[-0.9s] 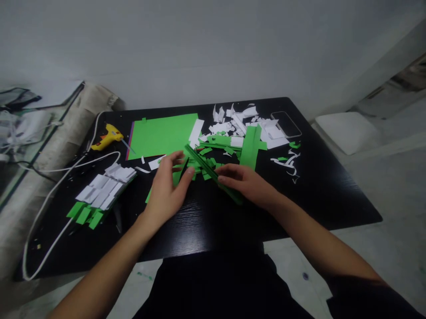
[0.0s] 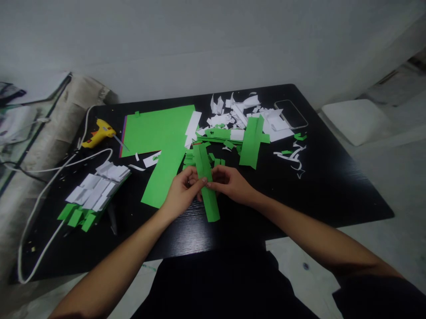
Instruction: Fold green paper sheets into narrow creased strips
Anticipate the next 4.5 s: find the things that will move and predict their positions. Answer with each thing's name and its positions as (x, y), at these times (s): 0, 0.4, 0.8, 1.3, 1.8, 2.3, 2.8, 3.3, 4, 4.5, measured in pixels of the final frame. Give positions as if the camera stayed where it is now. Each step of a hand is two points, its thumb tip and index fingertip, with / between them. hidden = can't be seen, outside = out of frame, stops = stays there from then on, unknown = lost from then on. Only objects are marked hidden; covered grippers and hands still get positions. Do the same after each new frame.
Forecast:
folded green paper strip: (206, 182) (208, 180) (207, 190) (207, 185) (214, 175) (212, 189) (214, 192) (215, 191) (215, 191) (206, 185)
left hand: (212, 179)/(202, 180) (207, 177)/(203, 169) (200, 174)/(204, 174) (214, 186)/(203, 169) (212, 183)/(206, 180) (203, 173)/(199, 169) (205, 176)/(206, 173) (207, 177)/(207, 172) (206, 178)/(207, 173) (196, 170)/(195, 172)
right hand: (203, 189)/(209, 181) (208, 178)/(210, 171) (211, 175)/(209, 173) (207, 180)/(208, 169) (214, 168)/(219, 158) (205, 184)/(206, 179) (206, 179)/(209, 181) (206, 179)/(209, 181) (207, 180)/(210, 182) (205, 184)/(210, 184)

